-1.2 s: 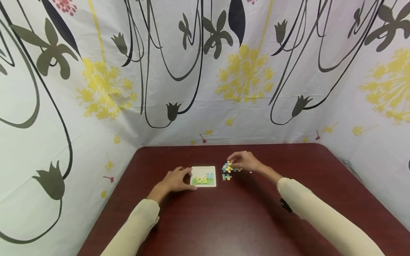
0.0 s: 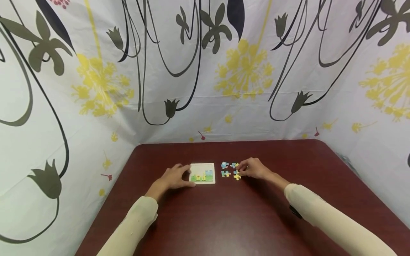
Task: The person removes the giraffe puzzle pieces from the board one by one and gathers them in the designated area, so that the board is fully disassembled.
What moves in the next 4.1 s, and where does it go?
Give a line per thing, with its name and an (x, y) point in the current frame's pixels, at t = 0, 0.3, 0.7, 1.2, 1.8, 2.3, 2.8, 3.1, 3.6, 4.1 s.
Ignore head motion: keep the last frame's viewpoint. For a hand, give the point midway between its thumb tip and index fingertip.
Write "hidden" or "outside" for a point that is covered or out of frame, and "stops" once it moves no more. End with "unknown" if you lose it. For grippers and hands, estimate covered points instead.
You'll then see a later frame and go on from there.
light blue puzzle piece: (209, 172) (209, 172) (209, 172) (209, 172) (208, 173) (208, 172) (208, 171) (208, 172) (209, 169) (219, 168)
right hand: (242, 172) (241, 170) (230, 168) (216, 171) (213, 173) (213, 172) (213, 170) (215, 171) (215, 168) (224, 166)

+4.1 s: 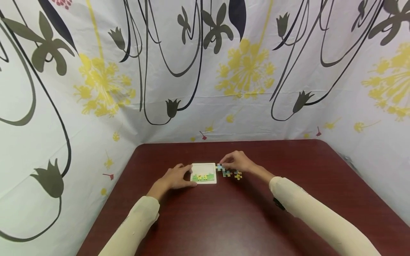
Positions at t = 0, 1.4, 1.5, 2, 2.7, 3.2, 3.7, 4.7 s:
light blue puzzle piece: (220, 168) (251, 173) stops
right hand: (226, 165) (256, 171) (256, 171) (256, 172) (240, 165) (215, 171) (203, 174) (200, 176)

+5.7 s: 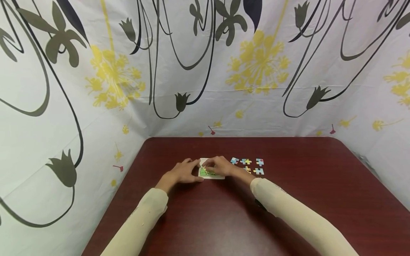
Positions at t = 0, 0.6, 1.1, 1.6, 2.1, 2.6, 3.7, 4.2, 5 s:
green corner puzzle piece with yellow tab: (202, 171) (203, 167) (205, 164) (220, 167) (231, 173) (235, 177) stops
right hand: (208, 168) (209, 165) (213, 161) (227, 163) (237, 169) (241, 175) (224, 172) (217, 172) (217, 173)

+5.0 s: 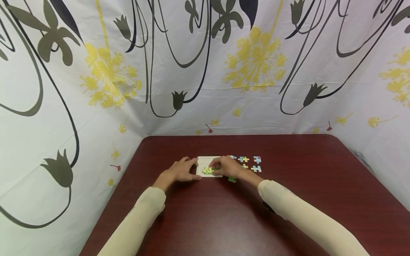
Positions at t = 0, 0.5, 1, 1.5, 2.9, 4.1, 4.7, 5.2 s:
yellow and green giraffe puzzle piece: (208, 171) (210, 170) (221, 169) (235, 171) (246, 180) stops
right hand: (214, 171) (217, 169) (229, 167) (243, 171) (253, 177) (225, 169) (219, 171) (219, 171)

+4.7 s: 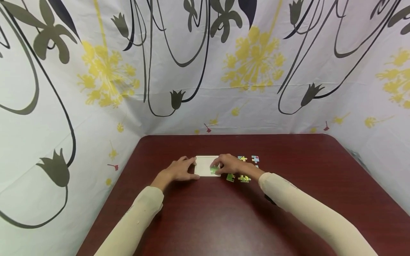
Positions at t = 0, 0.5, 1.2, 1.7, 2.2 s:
light green corner puzzle piece: (214, 170) (214, 169) (217, 169) (233, 168) (248, 171)
right hand: (217, 170) (217, 170) (224, 165) (240, 164) (253, 168)

